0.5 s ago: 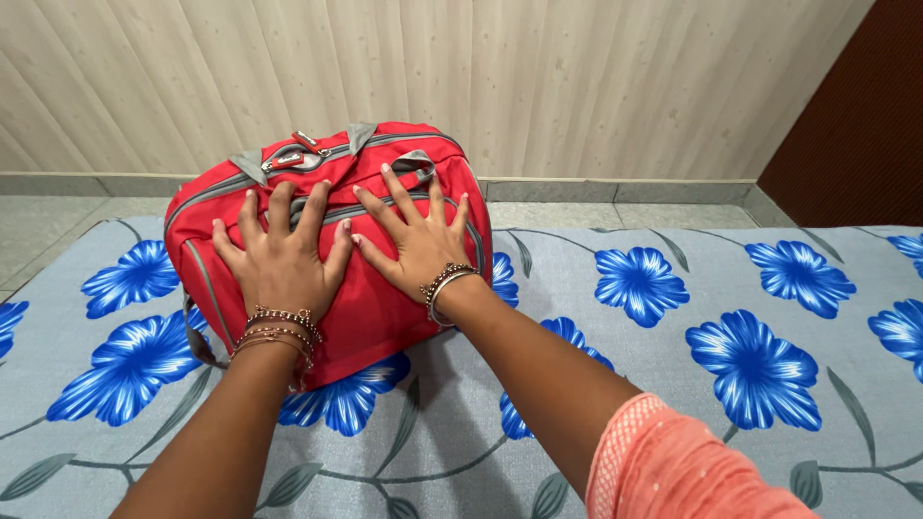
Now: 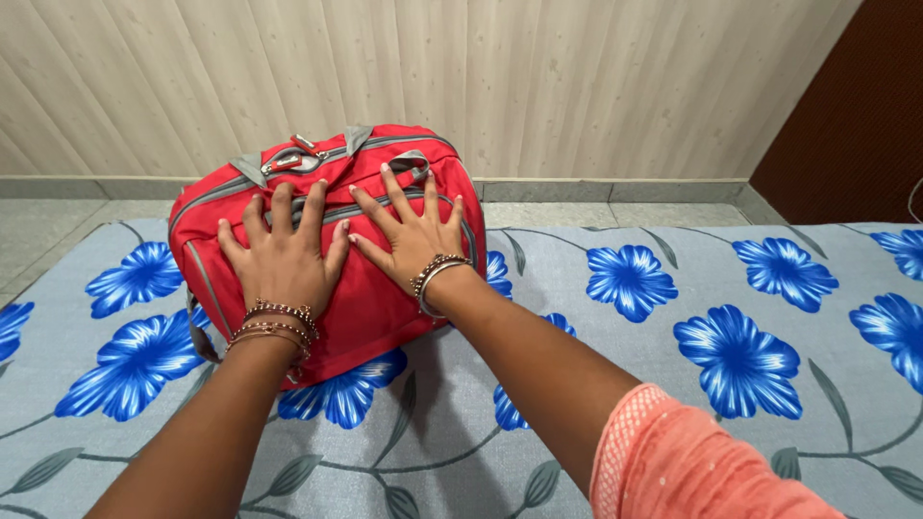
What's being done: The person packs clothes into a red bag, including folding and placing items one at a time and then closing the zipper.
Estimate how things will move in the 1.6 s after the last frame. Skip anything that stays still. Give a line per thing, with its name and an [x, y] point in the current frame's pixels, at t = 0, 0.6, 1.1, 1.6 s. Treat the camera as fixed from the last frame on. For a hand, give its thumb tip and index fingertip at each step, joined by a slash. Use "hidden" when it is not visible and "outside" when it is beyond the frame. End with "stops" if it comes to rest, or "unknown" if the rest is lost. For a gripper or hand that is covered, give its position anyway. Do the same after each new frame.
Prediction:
left hand: [343, 231]/[317, 185] [326, 308]/[313, 234] [327, 310]/[312, 221] [359, 403]/[350, 295]
right hand: [356, 245]/[355, 189] [367, 313]/[349, 232] [376, 331]/[333, 236] outside/[669, 439]

